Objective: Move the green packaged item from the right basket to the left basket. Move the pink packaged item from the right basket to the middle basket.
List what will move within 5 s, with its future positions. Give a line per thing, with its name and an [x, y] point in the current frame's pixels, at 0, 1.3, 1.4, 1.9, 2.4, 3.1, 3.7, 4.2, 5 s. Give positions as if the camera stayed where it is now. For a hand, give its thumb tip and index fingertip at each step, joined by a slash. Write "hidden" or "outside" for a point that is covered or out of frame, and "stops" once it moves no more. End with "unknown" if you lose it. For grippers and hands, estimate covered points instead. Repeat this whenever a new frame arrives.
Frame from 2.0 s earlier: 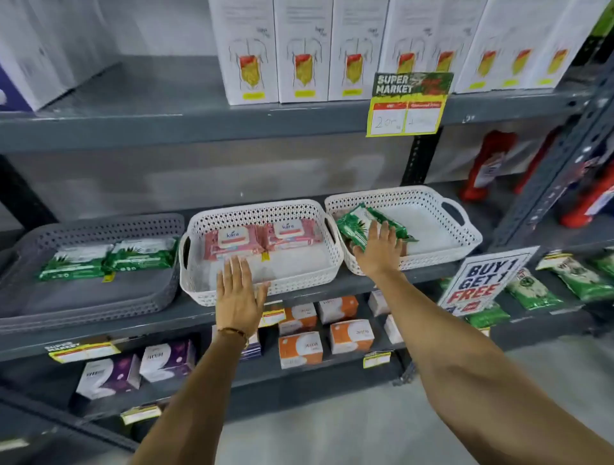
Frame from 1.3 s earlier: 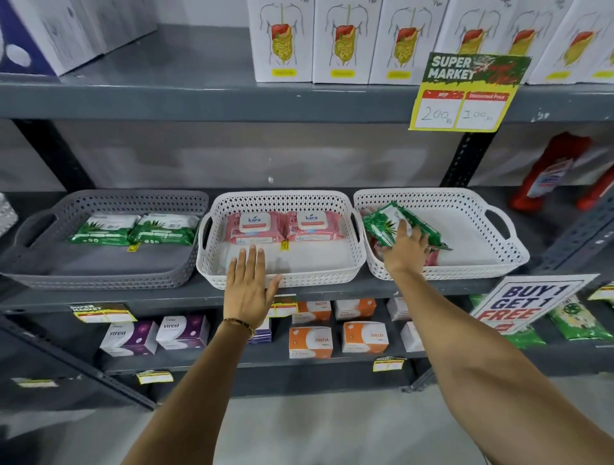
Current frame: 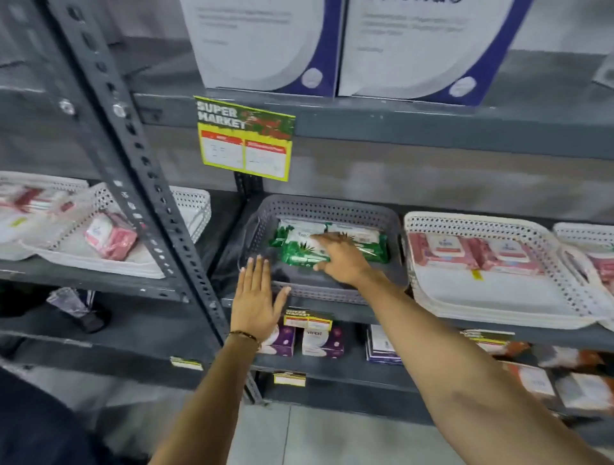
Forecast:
green wipes pack: [305, 251] [296, 263] stops
green wipes pack: outside outside outside outside outside outside [569, 224] [362, 241] [365, 270]
left hand: [288, 283]/[263, 264] [469, 301]/[431, 280] [477, 299]/[436, 280] [473, 297]/[435, 276] [470, 296]/[433, 282] [473, 297]/[433, 282] [422, 300]/[381, 278] [332, 294]/[307, 274] [432, 301]/[399, 277]
right hand: [316, 267]/[312, 233] [552, 267]/[556, 247] [587, 268]/[596, 248] outside outside outside [602, 248]/[600, 236] [394, 238]/[386, 225] [471, 248]/[465, 249]

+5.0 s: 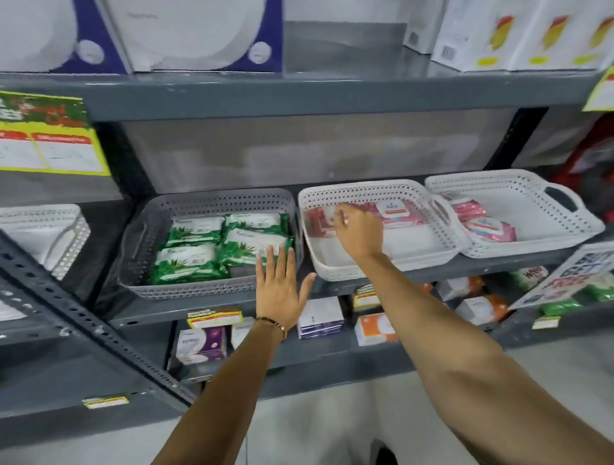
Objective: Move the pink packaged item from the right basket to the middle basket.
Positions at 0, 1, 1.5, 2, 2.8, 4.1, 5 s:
pink wipes pack: [464, 207] [452, 202] [448, 202] [453, 181] [357, 239] [357, 239] [351, 242]
pink wipes pack: [489, 229] [489, 229] [489, 229] [489, 229] [489, 229] [446, 183] [412, 231]
left hand: [311, 268]/[287, 254] [385, 252]/[351, 243] [382, 253]/[350, 247] [377, 257]/[350, 255] [361, 259]/[337, 255] [422, 251]/[388, 245] [356, 253]/[353, 218]
right hand: [339, 212]/[337, 215] [447, 210]/[463, 193] [441, 213]/[451, 193] [447, 190]/[461, 175] [365, 243]/[357, 212] [433, 202]/[439, 179] [409, 239]/[400, 216]

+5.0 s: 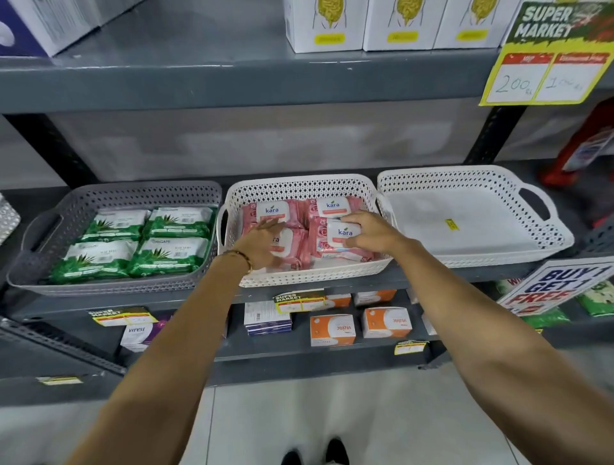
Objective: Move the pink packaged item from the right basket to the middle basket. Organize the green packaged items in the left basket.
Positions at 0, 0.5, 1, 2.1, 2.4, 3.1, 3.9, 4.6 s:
green wipes pack: [169, 256] [169, 256] [169, 256] [169, 256] [169, 256] [162, 257] [166, 258] [183, 260]
left hand: [284, 258]/[287, 218] [285, 257]/[286, 225] [282, 258]/[283, 223] [294, 218]/[277, 201] [289, 213]/[274, 199] [114, 262]/[109, 225] [100, 275]/[112, 239] [115, 228]/[121, 207]
right hand: [343, 245]/[341, 218] [343, 248]/[332, 224] [341, 247]/[331, 226] [318, 219]/[326, 198] [317, 213]/[329, 195] [146, 251]/[166, 221] [156, 273]/[146, 245] [144, 235]/[163, 210]

